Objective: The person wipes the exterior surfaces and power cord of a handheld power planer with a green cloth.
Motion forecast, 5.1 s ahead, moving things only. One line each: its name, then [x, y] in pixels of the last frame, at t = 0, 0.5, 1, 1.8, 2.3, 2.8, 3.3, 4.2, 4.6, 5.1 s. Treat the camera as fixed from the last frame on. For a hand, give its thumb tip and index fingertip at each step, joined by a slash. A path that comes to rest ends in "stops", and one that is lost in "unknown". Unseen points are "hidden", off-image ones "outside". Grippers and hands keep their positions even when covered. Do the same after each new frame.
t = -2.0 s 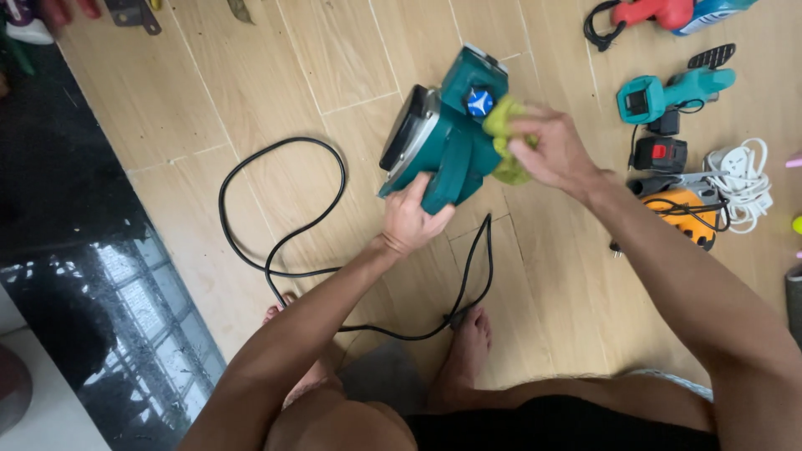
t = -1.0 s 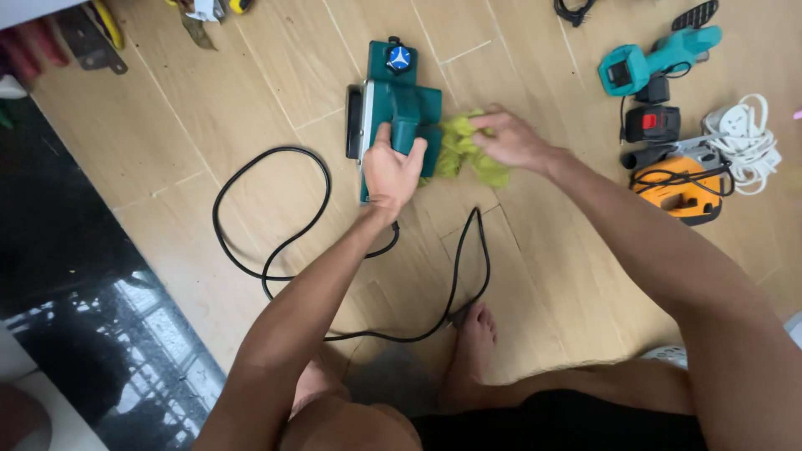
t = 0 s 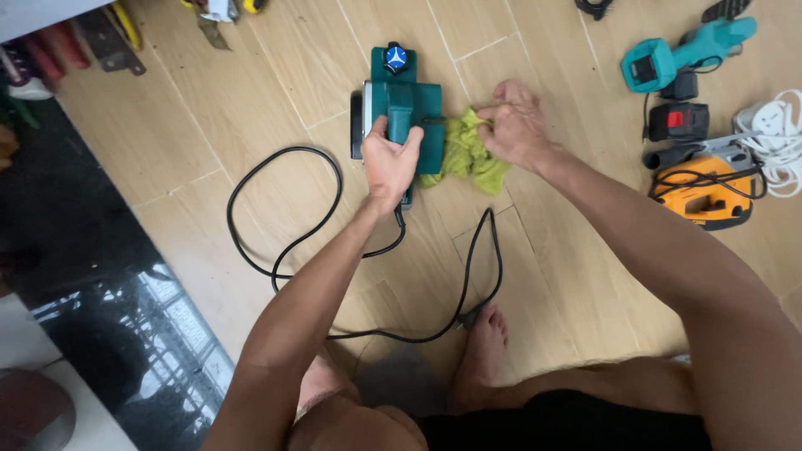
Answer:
teal corded power planer: [399, 119] [367, 126] [358, 125] [355, 121] [355, 112] [356, 120] [359, 120] [359, 123] [362, 119] [353, 112]
green cloth: [466, 153] [464, 148] [447, 154] [451, 123] [453, 118] [422, 151] [442, 132] [437, 155] [427, 169] [435, 120]
left hand: [416, 122]/[405, 123] [349, 142]/[351, 152] [339, 145]/[342, 153] [353, 138]/[353, 143] [347, 139]/[350, 147] [349, 140]/[348, 145] [345, 143]/[346, 151] [349, 142]/[349, 147] [362, 136]/[360, 141] [361, 134]/[359, 138]
right hand: [483, 127]/[481, 114] [450, 108]/[443, 102] [421, 115]/[410, 115] [381, 138]/[384, 135] [359, 147]/[359, 135] [396, 131]/[387, 120] [437, 94]/[438, 91] [411, 117]/[407, 108] [409, 125]/[406, 118] [369, 133]/[367, 133]

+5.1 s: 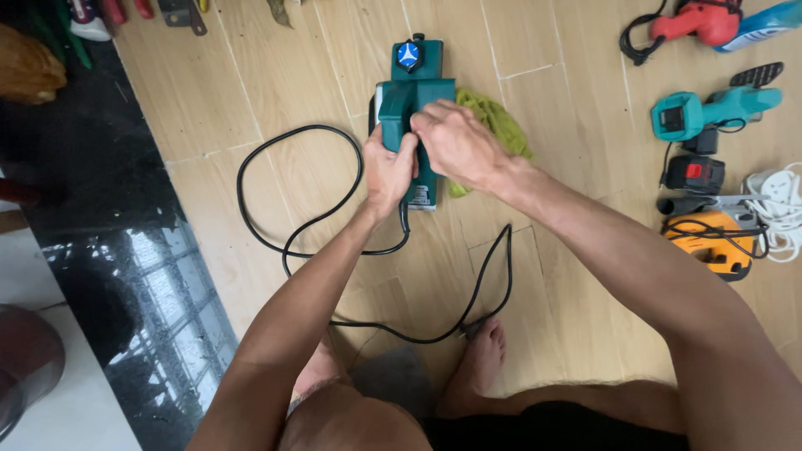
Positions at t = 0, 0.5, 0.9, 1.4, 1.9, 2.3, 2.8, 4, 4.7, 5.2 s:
green cloth: [493, 130] [487, 148] [492, 133] [484, 154] [433, 192] [442, 216] [442, 228] [438, 213] [439, 217] [448, 210]
left hand: [413, 133]/[408, 137] [409, 136]/[408, 137] [396, 141]/[396, 150] [392, 139]/[392, 148] [399, 138]/[398, 146] stops
right hand: [425, 133]/[423, 132] [497, 107]/[496, 105] [555, 102]/[554, 98] [499, 156]/[495, 150] [431, 190]/[431, 155] [450, 223]/[437, 207] [431, 225]/[441, 202] [449, 181]/[444, 168] [447, 190]/[440, 176] [461, 167]/[455, 157]

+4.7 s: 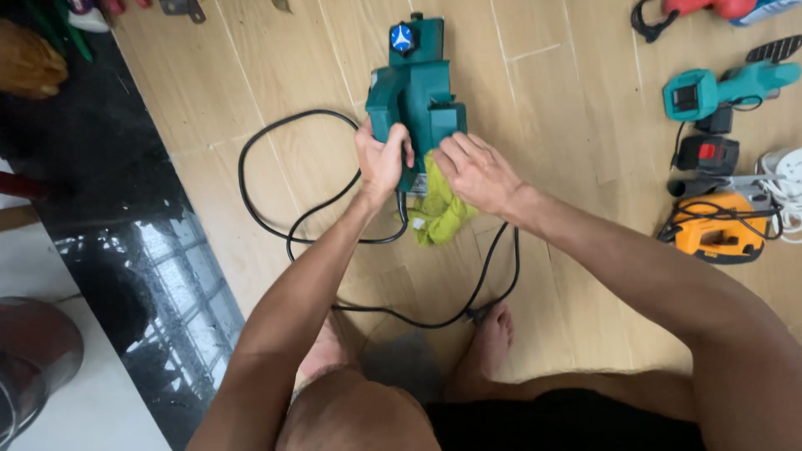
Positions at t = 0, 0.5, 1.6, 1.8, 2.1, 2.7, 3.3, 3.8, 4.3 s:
teal corded power planer: [415, 101] [413, 103] [414, 104] [416, 101] [415, 110] [390, 120] [385, 114] [387, 106] [383, 103]
green cloth: [440, 203] [449, 196] [461, 198] [453, 197] [508, 182] [482, 157] [461, 149] [467, 111] [461, 127]
left hand: [402, 125]/[401, 129] [399, 123]/[398, 126] [399, 123]/[397, 129] [405, 120]/[403, 122] [408, 125]/[405, 125] [351, 151]/[360, 143] [349, 151]/[357, 140] [349, 146]/[360, 135] [348, 143]/[359, 135]
right hand: [448, 175]/[440, 161] [462, 151]/[455, 141] [476, 229]/[477, 205] [482, 233]/[473, 198] [533, 167]/[562, 155] [512, 118]/[492, 97] [467, 119]/[455, 120] [461, 54]/[453, 49] [440, 77]/[421, 68]

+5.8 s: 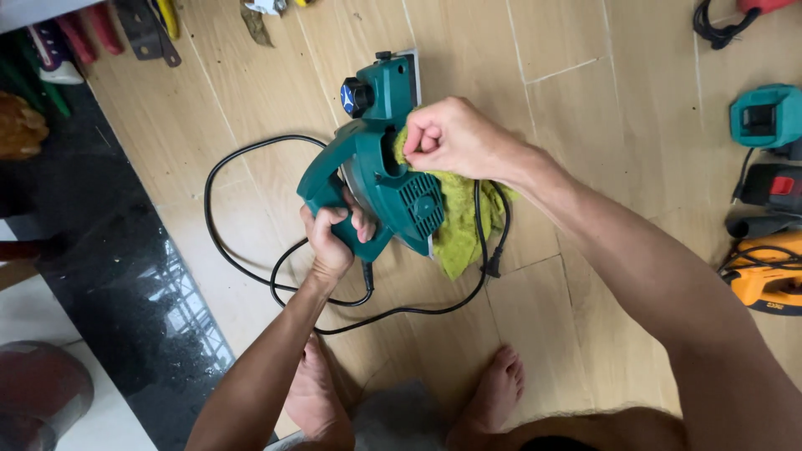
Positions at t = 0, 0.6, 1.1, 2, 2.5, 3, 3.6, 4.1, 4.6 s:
teal corded power planer: [375, 163] [376, 162] [381, 165] [378, 165] [380, 166] [379, 166] [378, 168] [384, 160] [377, 180]
green cloth: [461, 210] [459, 217] [467, 204] [472, 196] [472, 216] [460, 211] [463, 180] [453, 178] [442, 182]
left hand: [338, 211]/[352, 200] [340, 209]/[353, 198] [344, 209]/[357, 200] [338, 214]/[353, 203] [340, 212]/[354, 202] [341, 209]/[354, 202] [341, 209]/[353, 200] [348, 201]/[358, 195] [371, 203]/[367, 206]
right hand: [410, 159]/[415, 155] [413, 160]/[418, 155] [475, 147]/[473, 127] [479, 212]/[480, 218] [482, 187]/[454, 182] [435, 110]/[421, 87] [473, 74]/[449, 56] [461, 134]/[459, 83] [466, 142]/[504, 79]

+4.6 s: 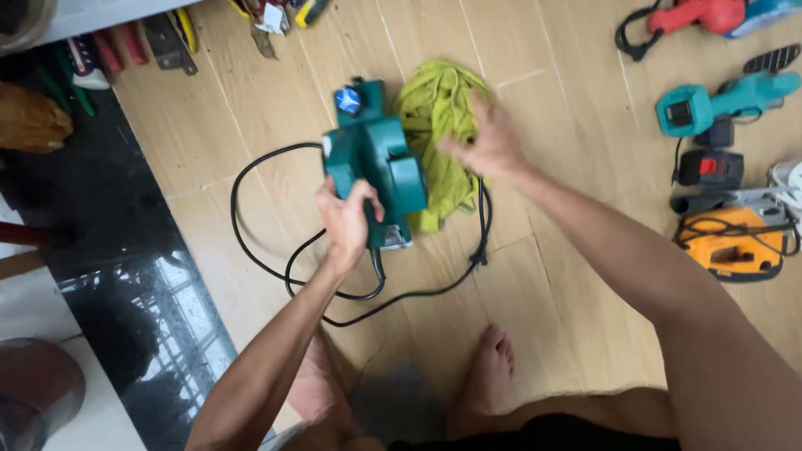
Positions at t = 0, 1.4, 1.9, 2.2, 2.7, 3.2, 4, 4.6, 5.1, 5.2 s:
teal corded power planer: [373, 163] [443, 184] [536, 177] [548, 169] [492, 177] [451, 200] [437, 222] [446, 219] [435, 207] [434, 192]
green cloth: [442, 135] [442, 135] [442, 135] [454, 116] [405, 110] [386, 142] [395, 192] [406, 189] [387, 205] [403, 226]
left hand: [368, 183]/[365, 187] [519, 217]/[493, 211] [414, 179]/[410, 180] [454, 158]/[420, 129] [432, 141]/[415, 101] [386, 159]/[376, 114] [430, 221]/[395, 184] [440, 262]/[425, 217] [385, 171]/[381, 151] [397, 195]/[392, 169]
right hand: [452, 144]/[480, 87] [489, 166]/[495, 173] [579, 112]/[571, 141] [605, 114]/[590, 144] [555, 126]/[544, 151] [503, 141]/[500, 163] [463, 146]/[470, 172] [459, 139]/[469, 165] [479, 126]/[480, 154] [497, 104]/[488, 137]

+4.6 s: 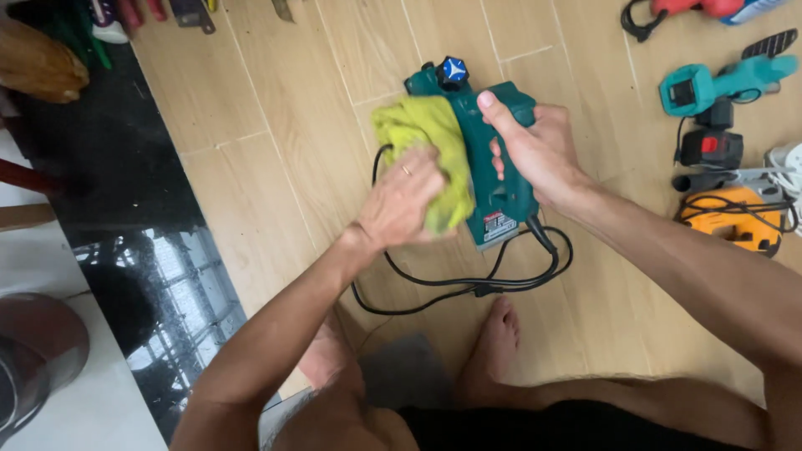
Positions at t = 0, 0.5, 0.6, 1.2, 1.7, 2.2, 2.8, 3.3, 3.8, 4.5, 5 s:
teal corded power planer: [482, 153] [473, 140] [473, 127] [469, 106] [461, 90] [461, 92] [459, 89] [497, 99] [497, 99] [441, 94] [433, 80]
green cloth: [429, 148] [405, 168] [418, 192] [336, 178] [290, 176] [293, 160] [348, 124] [599, 95] [555, 150] [487, 148] [480, 151]
left hand: [453, 227]/[442, 180] [403, 138]/[398, 121] [411, 165]/[406, 141] [282, 166]/[306, 139] [240, 165]/[242, 157] [248, 155]/[255, 157] [316, 126]/[309, 97] [597, 157]/[597, 96] [438, 70]/[422, 71] [417, 99]/[407, 80] [426, 92]/[414, 76]
right hand: [484, 97]/[488, 127] [504, 84]/[499, 117] [521, 64]/[507, 101] [489, 49]/[489, 84] [468, 53]/[477, 80] [466, 56]/[473, 83] [460, 53]/[473, 66] [620, 11]/[568, 27] [551, 106]/[556, 79] [476, 106]/[454, 111] [471, 136]/[452, 122]

